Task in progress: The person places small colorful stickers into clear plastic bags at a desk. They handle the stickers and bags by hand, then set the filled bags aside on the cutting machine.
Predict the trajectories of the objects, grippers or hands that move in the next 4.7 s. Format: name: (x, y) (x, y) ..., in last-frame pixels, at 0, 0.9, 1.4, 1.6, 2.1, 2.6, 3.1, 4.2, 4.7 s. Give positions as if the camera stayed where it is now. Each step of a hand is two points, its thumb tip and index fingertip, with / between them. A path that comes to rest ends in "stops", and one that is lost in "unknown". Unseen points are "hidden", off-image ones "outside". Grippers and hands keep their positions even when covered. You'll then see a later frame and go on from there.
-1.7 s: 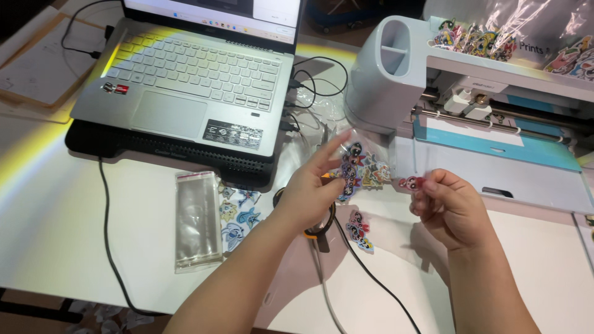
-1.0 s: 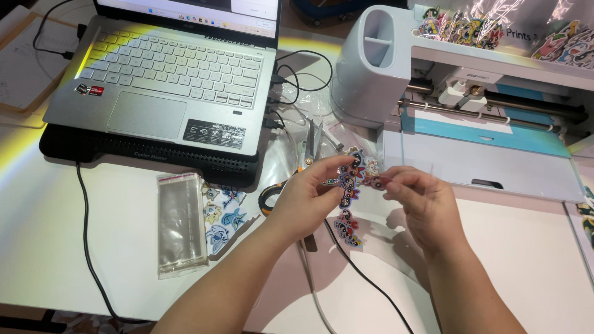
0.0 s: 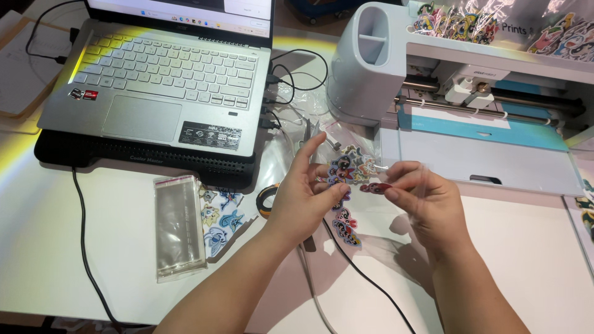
clear bag of purple and red cartoon stickers: (344, 173) (345, 170) (356, 180) (357, 184) (359, 186) (356, 186) (357, 192) stops
red cartoon sticker: (375, 188) (365, 196) (377, 191) (374, 193) (369, 191) (363, 188) (365, 191) stops
left hand: (341, 187)/(320, 139) (344, 187)/(337, 146) (346, 197)/(352, 147) (347, 201)/(353, 152) (345, 204)/(350, 157) (346, 202)/(351, 154) (347, 206)/(354, 158) (349, 209)/(354, 155) (353, 210)/(356, 155)
right hand: (387, 192)/(395, 188) (372, 207)/(374, 200) (381, 197)/(382, 197) (378, 202)/(379, 199) (376, 203)/(377, 200) (388, 201)/(375, 191) (382, 199)/(375, 189) (379, 201)/(378, 195) (375, 200)/(374, 197)

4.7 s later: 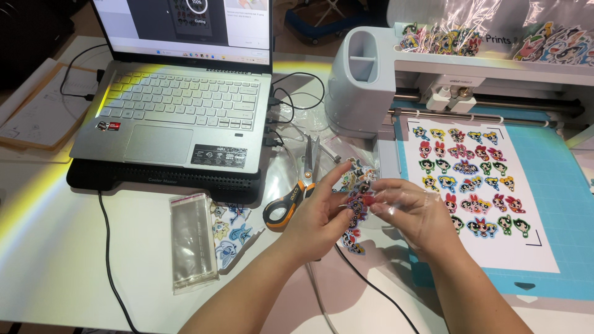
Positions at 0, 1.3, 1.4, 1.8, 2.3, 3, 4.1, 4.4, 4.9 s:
clear bag of purple and red cartoon stickers: (357, 200) (350, 189) (349, 191) (376, 215) (362, 254) stops
red cartoon sticker: (365, 199) (354, 192) (354, 192) (380, 214) hidden hidden hidden hidden hidden
left hand: (350, 215)/(350, 164) (333, 200)/(335, 157) (335, 204)/(333, 160) (337, 198)/(339, 162) (332, 187)/(339, 180) (337, 189)/(336, 187) (340, 202)/(336, 190) (337, 195)/(334, 194) (332, 188)/(341, 184)
right hand: (371, 206)/(371, 203) (422, 187)/(398, 193) (433, 214)/(389, 193) (418, 208)/(417, 209) (383, 212)/(387, 187) (390, 198)/(391, 182) (380, 203)/(379, 189) stops

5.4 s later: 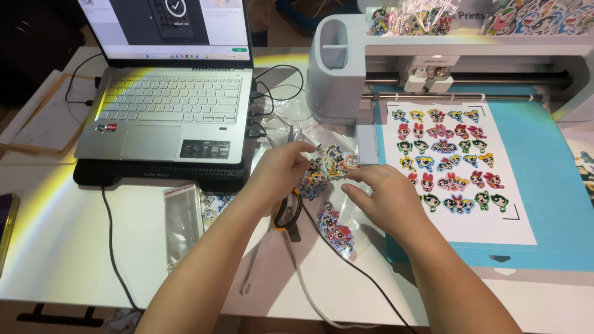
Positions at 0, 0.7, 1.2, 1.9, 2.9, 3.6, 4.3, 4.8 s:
green cartoon sticker: hidden (437, 139) (438, 145) (437, 144) (392, 161) (415, 169) (383, 179) (378, 177)
clear bag of multicolored cartoon stickers: (398, 22) (398, 22) (420, 21) (430, 19) (330, 171) (336, 171) (357, 184) (357, 187)
left hand: (304, 168)/(314, 152) (422, 66)/(421, 63) (425, 34)/(415, 13) (413, 3)/(408, 10) (323, 168)/(325, 161) (334, 178)/(331, 157) (348, 189)/(347, 167) (352, 192)/(354, 176)
right hand: (348, 185)/(347, 173) (436, 146)/(435, 150) (440, 153)/(445, 157) (442, 154)/(446, 156) (391, 173)/(397, 169) (420, 171)/(424, 161) (395, 185)/(411, 171) (389, 185)/(402, 176)

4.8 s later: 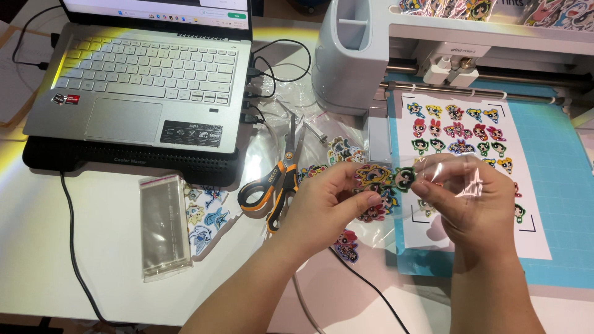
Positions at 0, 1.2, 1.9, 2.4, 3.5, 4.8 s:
green cartoon sticker: (403, 179) (406, 173) (393, 177) (389, 184) hidden hidden
clear bag of multicolored cartoon stickers: (378, 190) (381, 192) (380, 195) (380, 194) (439, 89) hidden
left hand: (375, 197)/(375, 176) (380, 200)/(381, 176) (374, 189)/(384, 177) (376, 191)/(386, 182) (416, 88)/(414, 79) (353, 120)/(350, 108)
right hand: (416, 189)/(432, 180) (413, 183)/(419, 182) (402, 192)/(392, 185) (408, 178)/(407, 177) (470, 172)/(581, 143) (378, 206)/(380, 195)

